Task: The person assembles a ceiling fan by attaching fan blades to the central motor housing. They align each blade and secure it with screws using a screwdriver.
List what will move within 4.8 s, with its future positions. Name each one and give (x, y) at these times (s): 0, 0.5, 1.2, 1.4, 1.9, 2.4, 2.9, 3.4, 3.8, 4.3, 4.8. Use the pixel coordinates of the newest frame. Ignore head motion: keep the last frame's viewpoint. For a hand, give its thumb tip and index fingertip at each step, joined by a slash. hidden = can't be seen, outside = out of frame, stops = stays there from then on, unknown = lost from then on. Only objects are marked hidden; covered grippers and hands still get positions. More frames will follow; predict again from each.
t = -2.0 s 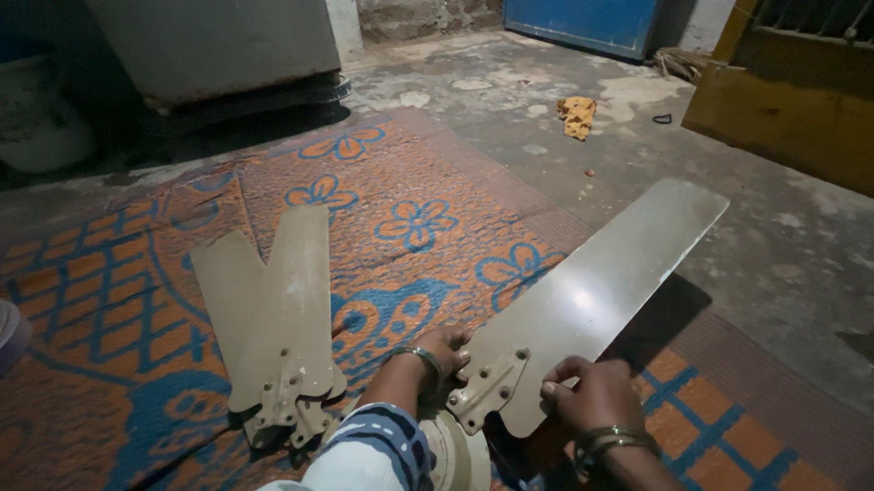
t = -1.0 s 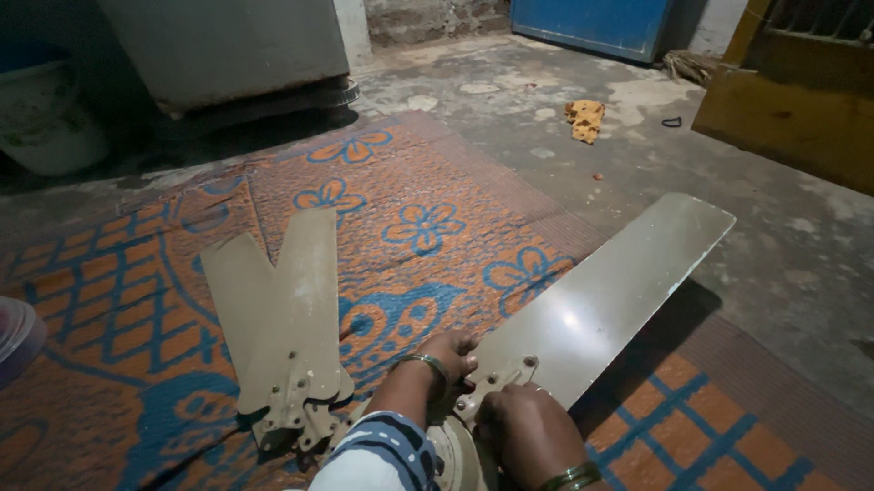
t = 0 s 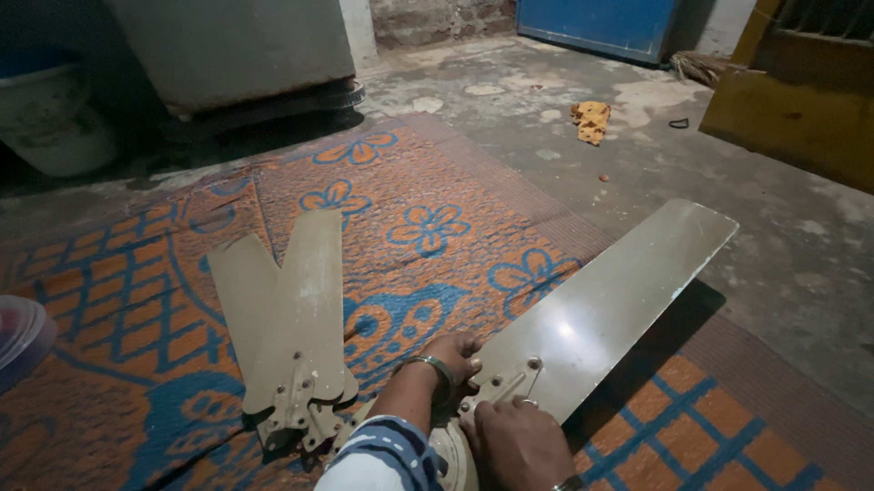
right hand: (469, 425)/(488, 424) (497, 432)/(481, 421) (482, 431)/(484, 420) (495, 432)/(487, 425) (490, 423)/(488, 411) (490, 425)/(479, 406) (489, 429)/(490, 416) (487, 420)/(489, 412) (483, 418)/(487, 409) (481, 421)/(489, 417) (491, 422)/(492, 421)

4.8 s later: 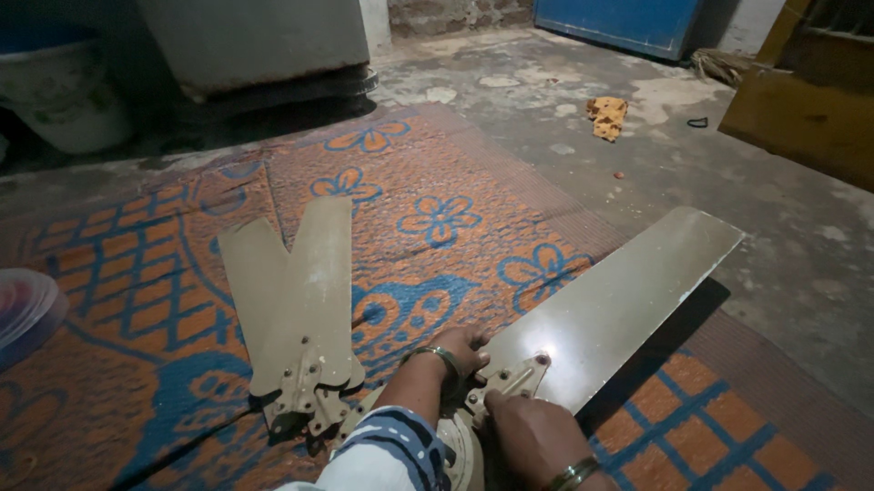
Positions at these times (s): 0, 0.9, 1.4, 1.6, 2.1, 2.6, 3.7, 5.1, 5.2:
beige metal fan blade: (610, 314) (611, 313) (606, 315) (604, 323) (606, 316) (601, 316) (598, 337) (610, 315) (610, 315)
left hand: (489, 358)/(491, 344) (486, 356)/(489, 346) (488, 358)/(489, 344) (487, 365)/(490, 354) (490, 354)/(491, 341) (488, 356)/(492, 350) (491, 349)/(482, 334) (442, 380)/(446, 384) (441, 380)/(445, 384)
right hand: (499, 413)/(501, 412) (495, 415)/(501, 413) (492, 424)/(499, 411) (493, 419)/(494, 402) (493, 418)/(503, 409) (493, 417)/(505, 418) (543, 480)/(548, 467) (517, 402)/(501, 387) (518, 404)/(500, 391)

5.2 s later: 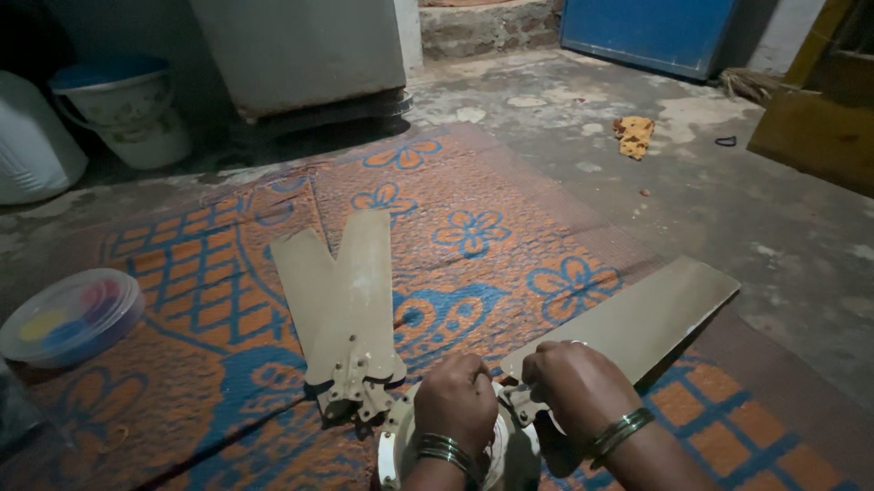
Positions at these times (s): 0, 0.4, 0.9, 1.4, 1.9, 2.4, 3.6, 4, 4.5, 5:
small metal tightening tool: hidden (505, 381) (495, 376) (490, 375) (484, 374) hidden hidden hidden hidden (506, 384)
left hand: (479, 372)/(482, 377) (473, 371)/(479, 379) (476, 375)/(479, 372) (466, 375)/(473, 376) (479, 397)/(483, 375) (477, 413)/(478, 378) (485, 418)/(488, 386) (488, 413)/(486, 389) (481, 412)/(484, 383) (481, 414)/(485, 387)
right hand: (548, 396)/(531, 384) (534, 398)/(520, 381) (517, 380)/(516, 377) (514, 381)/(524, 371) (517, 384)/(509, 375) (508, 382)/(529, 370) (511, 384)/(524, 381) (522, 387)/(534, 389) (518, 387)/(507, 377) (525, 386)/(545, 391)

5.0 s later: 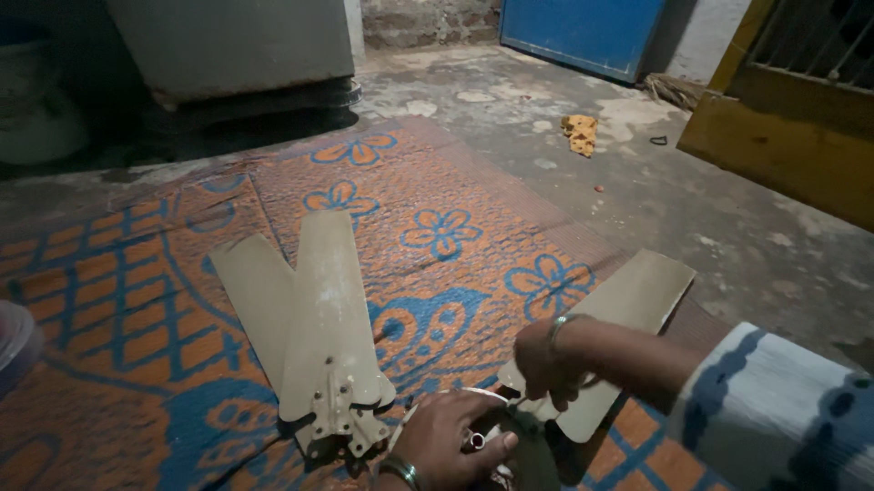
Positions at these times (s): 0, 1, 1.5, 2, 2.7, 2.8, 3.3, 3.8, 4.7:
right hand: (537, 400)/(558, 403) (541, 421)/(543, 411) (556, 401)/(551, 391) (544, 403)/(545, 397) (546, 406)/(548, 394) (544, 404)/(545, 391) (535, 399)/(542, 389) (540, 396)/(540, 395) (540, 396)/(559, 386)

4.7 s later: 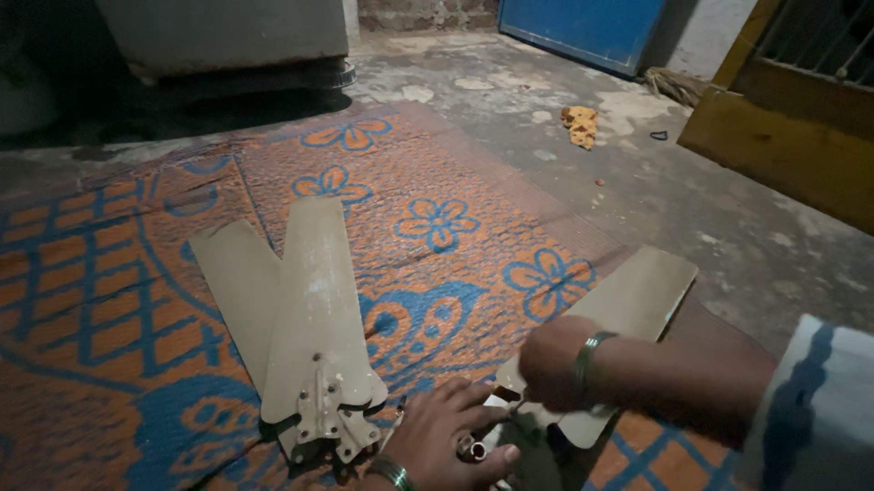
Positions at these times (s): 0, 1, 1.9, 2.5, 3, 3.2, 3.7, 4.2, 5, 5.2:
small metal tightening tool: (519, 402) hidden (496, 382) (495, 382) (494, 383) (520, 402) (519, 404) (517, 404) (514, 404) (510, 402)
right hand: (539, 400)/(558, 391) (542, 403)/(517, 399) (546, 401)/(538, 396) (537, 411)/(550, 398) (547, 413)/(544, 392) (560, 411)/(564, 397) (555, 432)/(527, 387) (547, 414)/(534, 399) (542, 425)/(537, 410) (537, 412)/(539, 403)

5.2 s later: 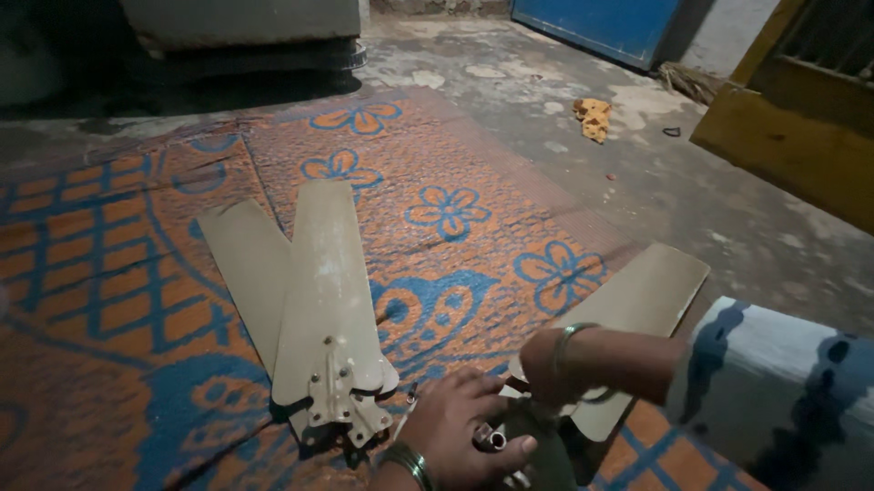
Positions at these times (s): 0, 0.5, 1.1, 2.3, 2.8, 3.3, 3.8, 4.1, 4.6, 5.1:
small metal tightening tool: (523, 396) (558, 409) (607, 428) hidden hidden hidden hidden hidden hidden hidden
left hand: (526, 452)/(510, 408) (523, 443)/(503, 401) (546, 461)/(520, 410) (544, 467)/(523, 443) (555, 457)/(521, 443) (539, 460)/(515, 443) (532, 461)/(509, 443) (529, 458)/(511, 442) (536, 462)/(513, 443) (528, 455)/(511, 437)
right hand: (550, 407)/(552, 397) (546, 415)/(553, 418) (621, 438)/(609, 426) (610, 462)/(611, 429) (579, 423)/(588, 419) (579, 413)/(591, 416) (572, 417)/(582, 397) (574, 422)/(602, 416) (576, 423)/(594, 424) (588, 425)/(579, 411)

